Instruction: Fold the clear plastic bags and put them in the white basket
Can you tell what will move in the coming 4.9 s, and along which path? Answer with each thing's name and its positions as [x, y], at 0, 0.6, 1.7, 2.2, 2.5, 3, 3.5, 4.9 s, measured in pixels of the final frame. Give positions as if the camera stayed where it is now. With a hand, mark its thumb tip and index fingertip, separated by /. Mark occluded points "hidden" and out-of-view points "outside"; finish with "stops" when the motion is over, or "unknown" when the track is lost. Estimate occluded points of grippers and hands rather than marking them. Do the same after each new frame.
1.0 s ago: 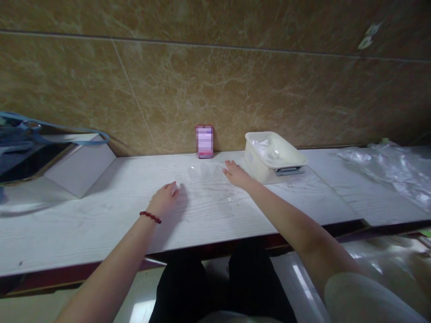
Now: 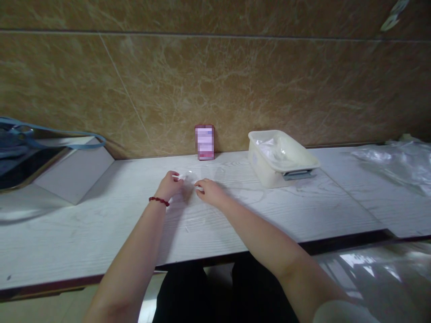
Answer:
left hand: [183, 181]/[179, 176] [185, 181]/[181, 175] [187, 194]/[187, 189] [186, 189]/[190, 183] [188, 192]/[190, 185] [187, 190]/[190, 183] [188, 192]/[190, 184] [215, 189]/[217, 185]
right hand: [196, 191]/[193, 187] [192, 197]/[187, 194] [205, 188]/[200, 189] [205, 187]/[199, 189] [206, 187]/[200, 189] [206, 186]/[201, 188] [196, 193]/[194, 184] [235, 182]/[235, 183]

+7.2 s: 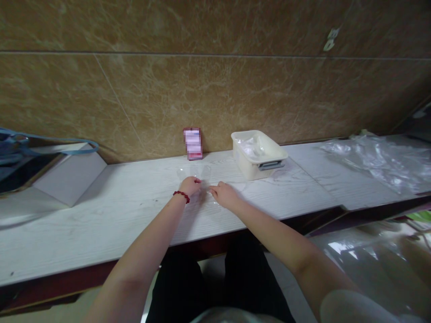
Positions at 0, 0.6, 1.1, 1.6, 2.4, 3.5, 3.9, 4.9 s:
clear plastic bag: [201, 193] [200, 193] [201, 194] [198, 194] [193, 204] [185, 189] [186, 181] [188, 186]
left hand: [199, 185]/[200, 183] [204, 190]/[207, 184] [200, 192]/[201, 181] [181, 228]/[185, 217] [173, 249]/[179, 241] [171, 198]/[173, 200] [173, 184]/[172, 187] [174, 186]/[165, 180]
right hand: [211, 191]/[210, 188] [210, 193]/[209, 184] [216, 202]/[216, 186] [217, 211]/[211, 195] [221, 241]/[215, 232] [199, 190]/[198, 192] [199, 178]/[200, 178] [203, 179]/[203, 173]

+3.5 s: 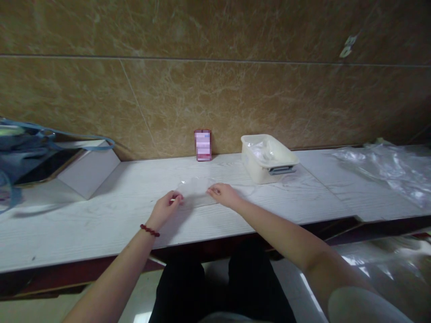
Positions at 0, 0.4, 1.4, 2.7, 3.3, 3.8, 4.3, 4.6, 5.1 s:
clear plastic bag: [195, 188] [196, 182] [197, 186] [196, 190] [197, 179] [197, 184] [195, 185] [196, 186] [196, 189]
left hand: [182, 197]/[182, 199] [182, 184]/[181, 186] [184, 185]/[175, 179] [178, 198]/[176, 193] [185, 181]/[179, 176] [182, 186]/[178, 183] [181, 189]/[177, 184] [181, 191]/[178, 187] [181, 191]/[180, 188]
right hand: [209, 191]/[207, 192] [208, 179]/[209, 179] [211, 180]/[212, 174] [204, 184]/[210, 177] [208, 179]/[210, 174] unknown

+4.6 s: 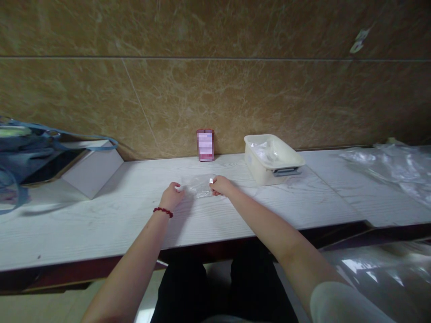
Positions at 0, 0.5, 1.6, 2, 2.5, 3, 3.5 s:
left hand: [183, 192]/[181, 187] [183, 192]/[183, 189] [177, 193]/[177, 187] [181, 192]/[177, 185] [193, 196]/[194, 185] [202, 203]/[201, 191] [204, 204]/[201, 190]
right hand: [210, 187]/[211, 190] [211, 193]/[211, 188] [195, 194]/[196, 182] [195, 196]/[195, 184] [196, 196]/[198, 182] [213, 203]/[212, 199] [211, 198]/[212, 197]

